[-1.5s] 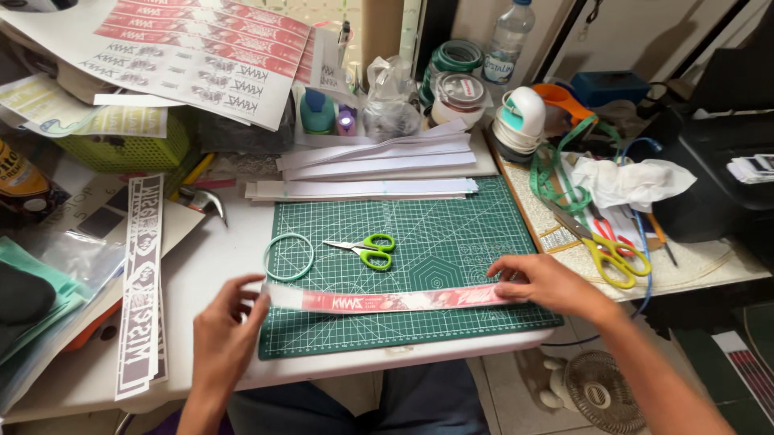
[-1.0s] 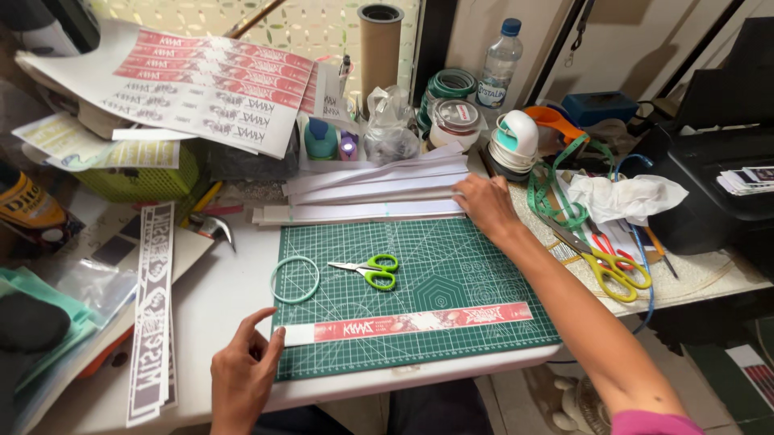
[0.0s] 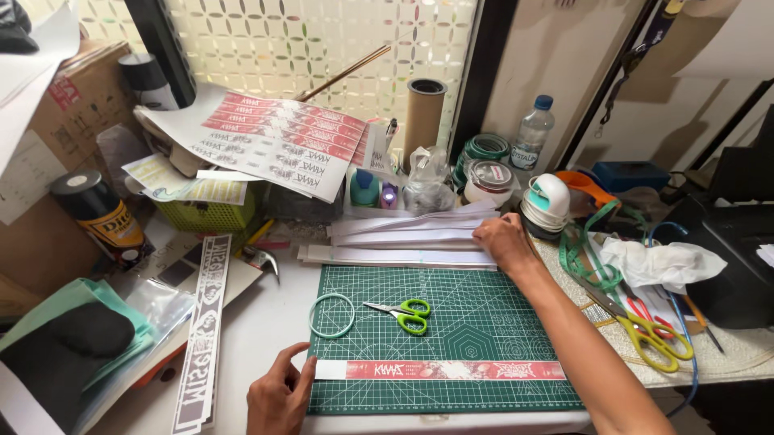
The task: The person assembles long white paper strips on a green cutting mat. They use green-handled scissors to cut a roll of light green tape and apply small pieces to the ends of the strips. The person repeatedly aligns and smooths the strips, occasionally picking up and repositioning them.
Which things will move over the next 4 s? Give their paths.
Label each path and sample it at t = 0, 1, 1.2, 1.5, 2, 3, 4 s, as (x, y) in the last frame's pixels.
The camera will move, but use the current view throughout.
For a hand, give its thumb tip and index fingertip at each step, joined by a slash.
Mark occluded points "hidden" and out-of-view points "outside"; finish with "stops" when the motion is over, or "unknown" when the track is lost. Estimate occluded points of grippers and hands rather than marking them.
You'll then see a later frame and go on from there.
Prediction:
long white paper strip: (417, 233) (438, 225) (438, 220) (421, 275) outside (448, 360) (466, 375)
left hand: (314, 358)/(307, 340) (308, 350)/(301, 334) (367, 287)/(347, 255) (424, 281)/(421, 263) outside (350, 356)/(348, 349) (348, 365)/(342, 348)
right hand: (465, 230)/(464, 232) (466, 196)/(474, 196) (452, 181)/(456, 179) (498, 240)/(495, 236) outside/(550, 434) (567, 364)/(565, 351) (553, 376)/(571, 356)

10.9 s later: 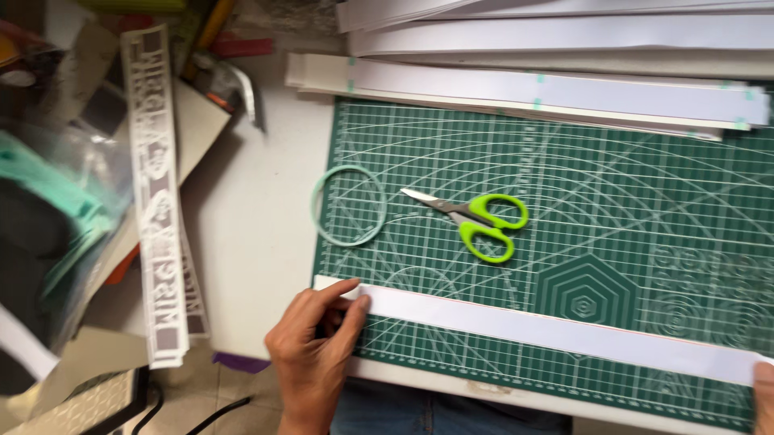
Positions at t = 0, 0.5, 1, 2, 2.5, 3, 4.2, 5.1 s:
long white paper strip: (561, 334) (510, 328) (514, 328) (554, 328) (538, 341) (527, 346) (541, 356) (541, 356)
left hand: (362, 301)/(352, 279) (336, 301)/(326, 287) unknown

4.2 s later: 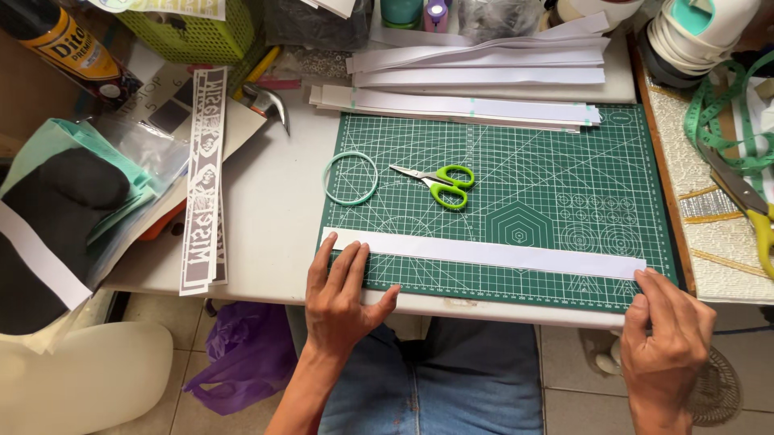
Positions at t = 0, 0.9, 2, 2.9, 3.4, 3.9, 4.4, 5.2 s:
light green tape roll: (351, 178) (351, 178) (437, 247) (429, 291) (429, 295) (441, 339) (437, 359) (410, 378)
left hand: (394, 280)/(361, 246) (376, 259)/(358, 232) (447, 354)/(446, 345) (455, 374)/(426, 289) (451, 375)/(434, 300) outside/(449, 327) outside/(450, 322) outside/(407, 329)
right hand: (643, 300)/(639, 281) (655, 300)/(657, 283) (468, 352)/(465, 321) (467, 367)/(460, 319) (459, 358)/(460, 330) (457, 352)/(464, 342) (455, 352)/(467, 341) (449, 201)/(444, 175)

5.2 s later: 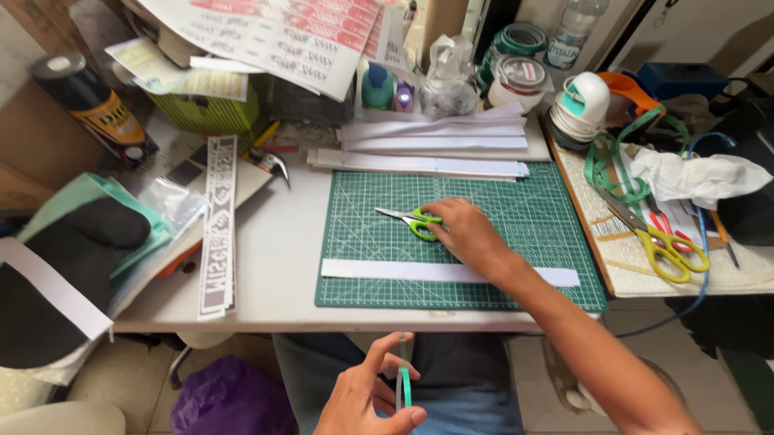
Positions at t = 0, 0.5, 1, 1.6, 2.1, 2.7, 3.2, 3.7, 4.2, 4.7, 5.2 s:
light green tape roll: (404, 390) (378, 393) (401, 390) (419, 395) (418, 396) (413, 386) (421, 381) (428, 387) (426, 393) (429, 395) (422, 403)
green-handled scissors: (415, 220) (437, 244) (489, 368) (484, 363) (480, 362) (509, 349) (453, 334) (457, 326) (461, 328) (460, 325) (492, 367)
left hand: (416, 416)/(402, 334) (394, 417)/(379, 324) (421, 434)/(407, 321) outside/(429, 329) outside/(429, 329) (440, 426)/(413, 308) (448, 421)/(415, 313) (455, 432)/(428, 337) (451, 434)/(429, 335) (454, 434)/(433, 330) outside/(421, 327)
right hand: (428, 229)/(422, 209) (442, 247)/(429, 232) (521, 414)/(475, 360) (509, 413)/(460, 356) (506, 409)/(462, 361) (501, 393)/(466, 348) (434, 363)/(429, 328) (431, 350)/(436, 324) (436, 347)/(436, 318) (438, 348)/(439, 311) (503, 416)/(472, 375)

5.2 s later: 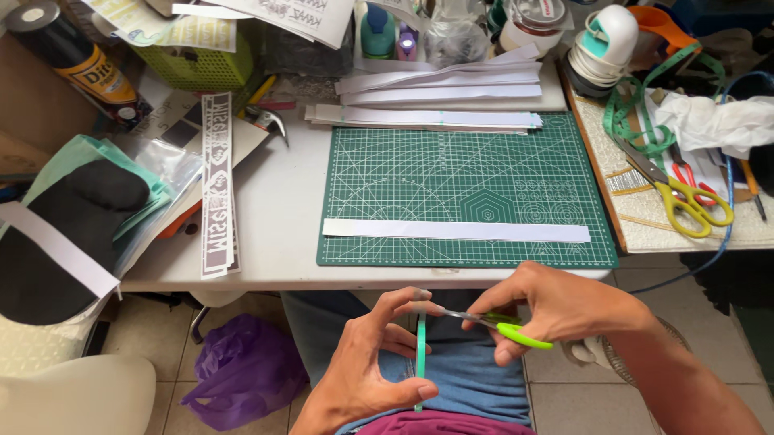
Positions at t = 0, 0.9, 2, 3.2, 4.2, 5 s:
light green tape roll: (420, 358) (424, 363) (410, 326) (429, 346) (410, 358) (422, 369)
green-handled scissors: (490, 323) (487, 325) (480, 276) (450, 269) (510, 320) (489, 335)
left hand: (433, 391)/(420, 285) (438, 396)/(425, 289) (435, 367)/(395, 265) (449, 395)/(411, 282) (428, 394)/(382, 272) (439, 412)/(406, 284)
right hand: (502, 370)/(473, 330) (496, 371)/(464, 325) (467, 313)/(454, 275) (430, 292)/(430, 265) (502, 364)/(468, 315) (505, 388)/(470, 339)

